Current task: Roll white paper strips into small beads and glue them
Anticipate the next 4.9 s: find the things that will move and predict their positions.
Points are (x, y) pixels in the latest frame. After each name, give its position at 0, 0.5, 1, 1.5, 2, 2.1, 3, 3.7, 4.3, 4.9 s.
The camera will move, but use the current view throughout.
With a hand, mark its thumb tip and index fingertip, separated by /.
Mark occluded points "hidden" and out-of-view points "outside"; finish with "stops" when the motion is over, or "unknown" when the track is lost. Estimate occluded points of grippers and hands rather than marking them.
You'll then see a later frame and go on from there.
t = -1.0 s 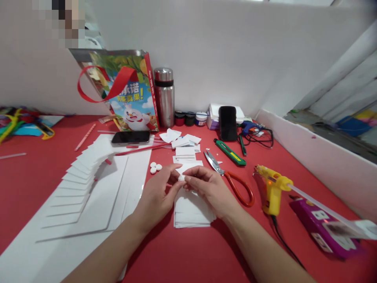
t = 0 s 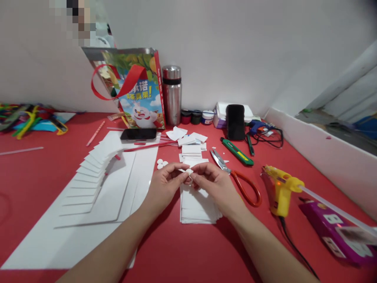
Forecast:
small round white paper bead: (189, 171) (188, 173) (188, 174) (191, 174) (194, 175) (195, 177) (198, 182) (201, 183) (203, 185) (207, 189)
scissors with red and yellow handles: (230, 172) (230, 172) (230, 172) (230, 172) (230, 173) (232, 174) (231, 216) (228, 214) (228, 215) (230, 223)
left hand: (173, 172)/(173, 166) (171, 173)/(173, 171) (171, 175)/(173, 173) (177, 175)/(174, 169) (175, 178)/(175, 169) (176, 180)/(176, 171) (177, 184)/(175, 175) (180, 189)/(178, 179) (181, 191)/(179, 181) (185, 192)/(184, 186)
right hand: (175, 173)/(176, 171) (173, 175)/(173, 174) (172, 176)/(173, 175) (192, 165)/(195, 171) (218, 186)/(219, 181) (216, 185)/(219, 179) (197, 243)/(207, 204) (192, 241)/(204, 200) (192, 234)/(203, 200) (196, 236)/(207, 207)

